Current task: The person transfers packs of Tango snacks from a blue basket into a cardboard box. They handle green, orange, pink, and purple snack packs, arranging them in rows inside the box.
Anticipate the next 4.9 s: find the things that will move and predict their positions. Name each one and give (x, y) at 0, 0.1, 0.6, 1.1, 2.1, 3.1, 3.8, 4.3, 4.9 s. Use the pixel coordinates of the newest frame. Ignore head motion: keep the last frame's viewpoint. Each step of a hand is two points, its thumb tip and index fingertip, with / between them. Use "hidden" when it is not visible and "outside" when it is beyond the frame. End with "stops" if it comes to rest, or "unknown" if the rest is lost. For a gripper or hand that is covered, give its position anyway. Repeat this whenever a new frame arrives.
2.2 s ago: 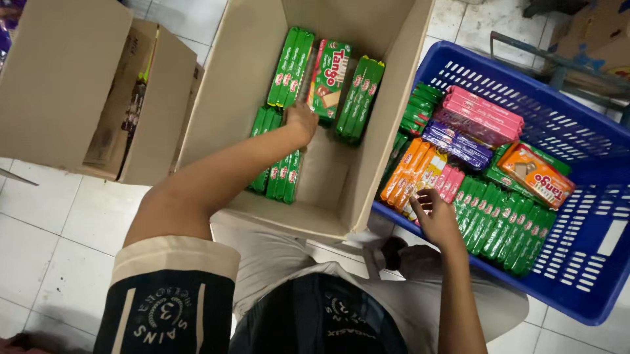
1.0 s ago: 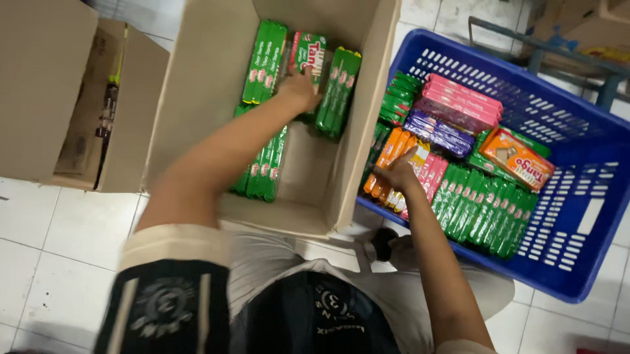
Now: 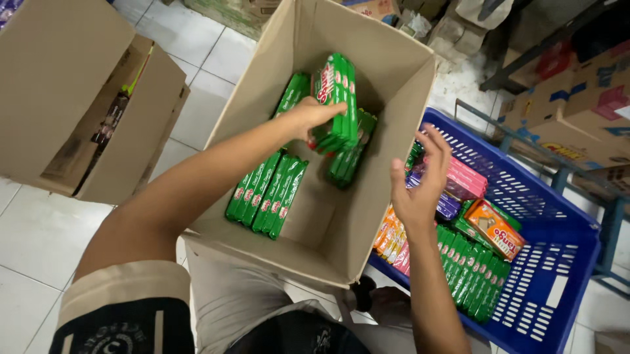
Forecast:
green Tango wafer bundle with red edge: (335, 101) (341, 95) (362, 115) (346, 138) (319, 111) (317, 103) stops
green Tango wafer bundle with yellow ends: (352, 155) (352, 155) (352, 155) (352, 155) (352, 155) (352, 139) (360, 124) (351, 72) (340, 106)
left hand: (351, 111)/(331, 117) (355, 102)/(337, 112) (360, 100)/(325, 96) (347, 145)/(346, 113) (330, 124)/(304, 107) (359, 147)/(363, 135) (367, 125)/(336, 76) (349, 76)/(307, 52) (333, 124)/(338, 63)
right hand: (396, 159)/(416, 133) (360, 158)/(383, 129) (363, 143)/(397, 112) (384, 142)/(411, 111) (395, 218)/(414, 206) (391, 218)/(408, 205) (429, 196)/(446, 187) (379, 92)/(409, 57) (366, 124)/(358, 80)

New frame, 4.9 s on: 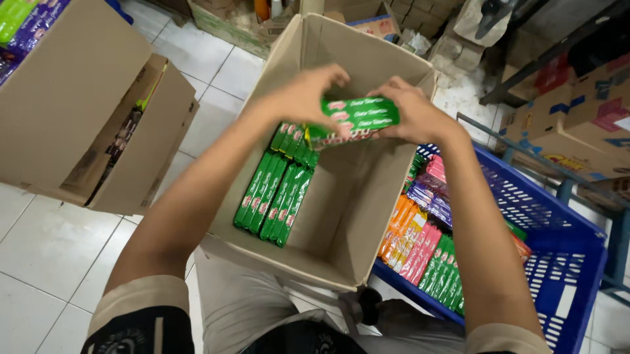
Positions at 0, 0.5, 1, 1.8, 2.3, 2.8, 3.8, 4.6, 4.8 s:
green Tango wafer bundle with yellow ends: (354, 120) (359, 123) (348, 134) (346, 139) (347, 132) stops
orange Tango wafer bundle: (397, 228) (397, 228) (397, 228) (396, 228) (443, 220) (415, 191) (361, 135) (342, 127) (343, 140)
left hand: (344, 138)/(348, 81) (364, 137)/(342, 112) (349, 148)/(333, 126) (362, 158)/(366, 126) (359, 167)/(348, 138) (399, 125)/(420, 159) (372, 139)/(377, 47) (352, 140)/(324, 118) (361, 141)/(325, 123)
right hand: (375, 138)/(366, 97) (419, 134)/(445, 108) (406, 218)/(428, 203) (381, 233)/(416, 206) (437, 232)/(466, 210) (414, 211)/(431, 193) (354, 168)/(368, 108) (427, 157)/(449, 145) (441, 202)/(456, 195)

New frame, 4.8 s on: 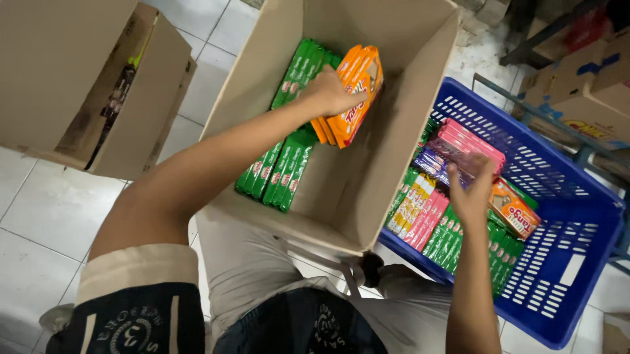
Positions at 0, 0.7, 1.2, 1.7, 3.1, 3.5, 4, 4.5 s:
orange Tango wafer bundle: (349, 95) (378, 99) (378, 103) (378, 105) (371, 104) stops
left hand: (370, 96)/(330, 77) (391, 115)/(364, 90) (385, 110)/(373, 85) (360, 140)/(383, 103) (320, 136)/(335, 75) (317, 128)/(333, 75) (307, 128)/(332, 79) (277, 137)/(309, 82)
right hand: (453, 165)/(470, 157) (418, 187)/(431, 174) (414, 188)/(425, 177) (414, 194)/(423, 183) (410, 198)/(416, 191) stops

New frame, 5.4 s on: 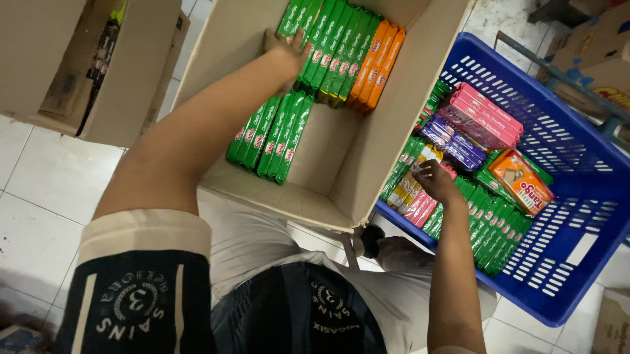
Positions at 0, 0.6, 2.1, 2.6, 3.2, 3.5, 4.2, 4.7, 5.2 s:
green Tango wafer bundle: (428, 111) (428, 111) (428, 111) (428, 111) (428, 111) (426, 110) (439, 105) (446, 103) (455, 100)
left hand: (274, 100)/(311, 43) (272, 110)/(316, 45) (381, 124)/(373, 73) (376, 99)/(359, 53) (373, 94)/(355, 50) (373, 93)/(357, 52) (360, 71)/(334, 35) (327, 77)/(302, 44) (322, 70)/(307, 22)
right hand: (413, 174)/(420, 169) (412, 174)/(419, 170) (470, 138)/(500, 112) (484, 128)/(490, 120) (426, 139)/(443, 114) (419, 124)/(427, 110) (420, 121)/(422, 112) (399, 119)/(396, 105) (444, 105)/(439, 96)

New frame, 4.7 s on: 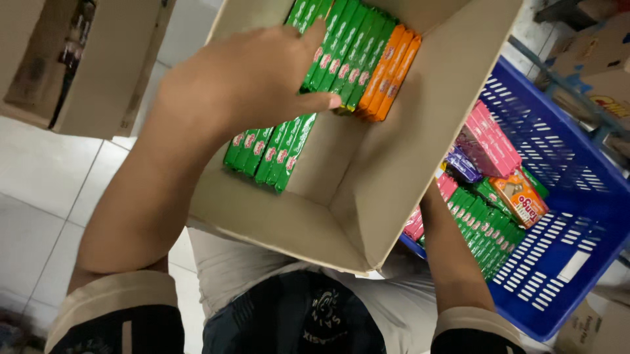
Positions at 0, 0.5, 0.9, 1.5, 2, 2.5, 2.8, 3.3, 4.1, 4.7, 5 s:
green Tango wafer bundle: (460, 119) (473, 121) (487, 123) hidden (388, 151) (325, 156) (322, 152) (319, 150) (307, 164) stops
green Tango wafer bundle: (453, 103) (453, 103) (453, 103) (453, 103) (453, 103) (453, 103) (453, 103) (453, 103) (450, 107) (481, 133) (506, 154)
left hand: (337, 105)/(309, 61) (331, 96)/(315, 33) (329, 85)/(305, 39) outside/(586, 108) (377, 134)/(338, 74) (333, 157)/(332, 90) (331, 156)/(329, 95) (331, 144)/(351, 124) (364, 155)/(343, 100) (341, 128)/(320, 83) (348, 133)/(328, 82)
right hand: (400, 123)/(398, 108) (452, 119)/(448, 108) (472, 138)/(490, 126) outside (526, 169)/(520, 156) (408, 176)/(424, 162) (403, 184)/(415, 173) (403, 187)/(414, 177) (433, 111)/(441, 97) (433, 115)/(443, 102) (488, 151)/(553, 137)

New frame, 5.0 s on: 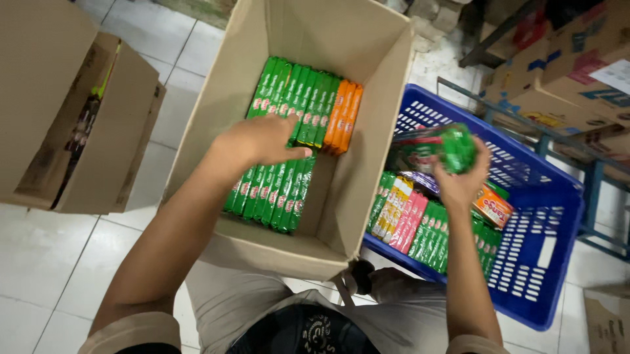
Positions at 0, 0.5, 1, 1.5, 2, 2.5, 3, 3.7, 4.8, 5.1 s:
green Tango wafer bundle: (433, 150) (616, 336) (426, 312) (337, 174) (326, 192) (323, 190) (319, 195) (325, 220) stops
left hand: (310, 152)/(291, 122) (396, 230)/(426, 142) (373, 175)/(328, 111) (348, 162)/(310, 113) (340, 186)/(303, 152) (338, 188)/(306, 157) (318, 203)/(317, 170) (315, 176)/(327, 142) (406, 217)/(407, 155) (380, 213)/(389, 177)
right hand: (429, 157)/(469, 136) (590, 252)/(567, 203) (413, 276)/(420, 209) (425, 226)/(433, 215) (421, 225)/(430, 219) (417, 223)/(425, 221) (415, 223)/(422, 224) (416, 225)/(422, 227) (392, 233)/(394, 218) (420, 212)/(430, 198)

